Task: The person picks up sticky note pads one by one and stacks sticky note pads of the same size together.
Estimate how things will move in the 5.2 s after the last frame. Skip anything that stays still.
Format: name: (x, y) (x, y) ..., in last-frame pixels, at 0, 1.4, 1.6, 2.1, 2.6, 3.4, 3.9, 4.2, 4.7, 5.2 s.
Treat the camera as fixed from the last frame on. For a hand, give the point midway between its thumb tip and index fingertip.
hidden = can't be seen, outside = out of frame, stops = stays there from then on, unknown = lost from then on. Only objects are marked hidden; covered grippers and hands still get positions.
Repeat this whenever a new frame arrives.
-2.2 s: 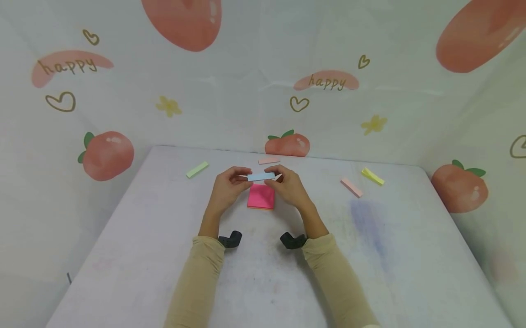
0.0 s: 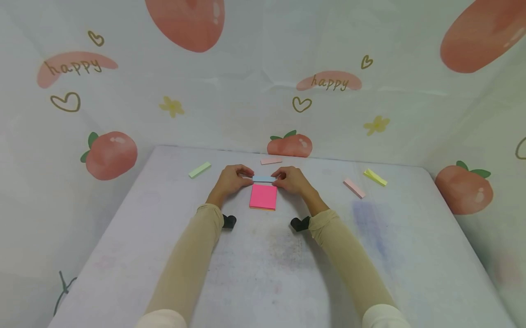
narrow pale pink sticky note pad: (271, 161) (271, 161) (271, 163) (270, 164) (269, 166) (260, 169) stops
left hand: (251, 178) (250, 179) (250, 178) (250, 178) (250, 179) (251, 167) (251, 168) (252, 170) stops
right hand: (270, 181) (274, 164) (273, 166) (272, 169) (273, 169) (265, 172) stops

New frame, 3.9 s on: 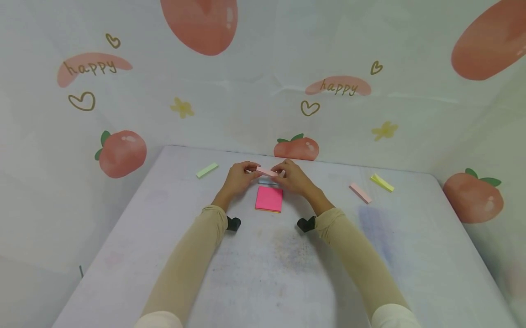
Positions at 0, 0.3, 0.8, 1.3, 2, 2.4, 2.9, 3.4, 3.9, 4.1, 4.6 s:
left hand: (258, 170) (258, 172) (259, 174) (260, 174) (258, 175) (256, 179) stops

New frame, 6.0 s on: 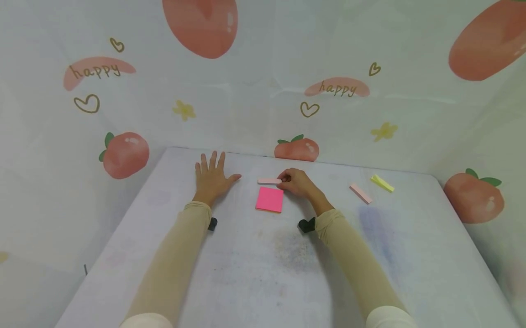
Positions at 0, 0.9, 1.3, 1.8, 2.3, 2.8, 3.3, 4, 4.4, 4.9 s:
narrow light green sticky note pad: (208, 171) (208, 171) (209, 170) (211, 170) (215, 168) (228, 168) (235, 168) (248, 169) (255, 171) (262, 173)
left hand: (228, 164) (203, 168) (204, 171) (204, 172) (209, 168) (222, 168) (230, 170) (242, 171) (250, 172) (256, 174)

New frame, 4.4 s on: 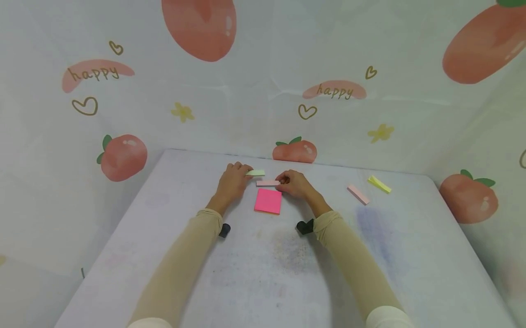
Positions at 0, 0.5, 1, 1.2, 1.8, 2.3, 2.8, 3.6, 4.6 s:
narrow light green sticky note pad: (254, 172) (260, 174) (266, 175) (267, 176) (267, 175) (268, 174) (269, 172) (268, 176) (268, 179)
left hand: (249, 174) (254, 176) (260, 177) (261, 177) (259, 174) (259, 172) (259, 171) (257, 178) (256, 181)

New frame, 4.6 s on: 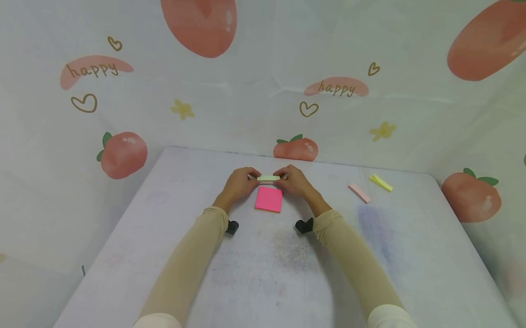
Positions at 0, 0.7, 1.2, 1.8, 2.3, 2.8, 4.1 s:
right hand: (272, 180) (273, 183) (273, 182) (276, 183) (278, 181) (286, 170) unknown

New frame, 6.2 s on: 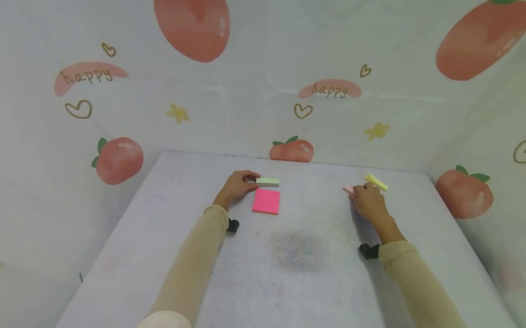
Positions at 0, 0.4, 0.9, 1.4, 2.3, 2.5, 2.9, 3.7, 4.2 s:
narrow pale pink sticky note pad: (352, 191) (350, 191) (350, 191) (350, 192) (350, 191) (350, 189) (351, 182) (339, 177) (328, 174)
right hand: (353, 193) (353, 194) (354, 192) (353, 192) (354, 196) (354, 193) (353, 184) (342, 178) (331, 175)

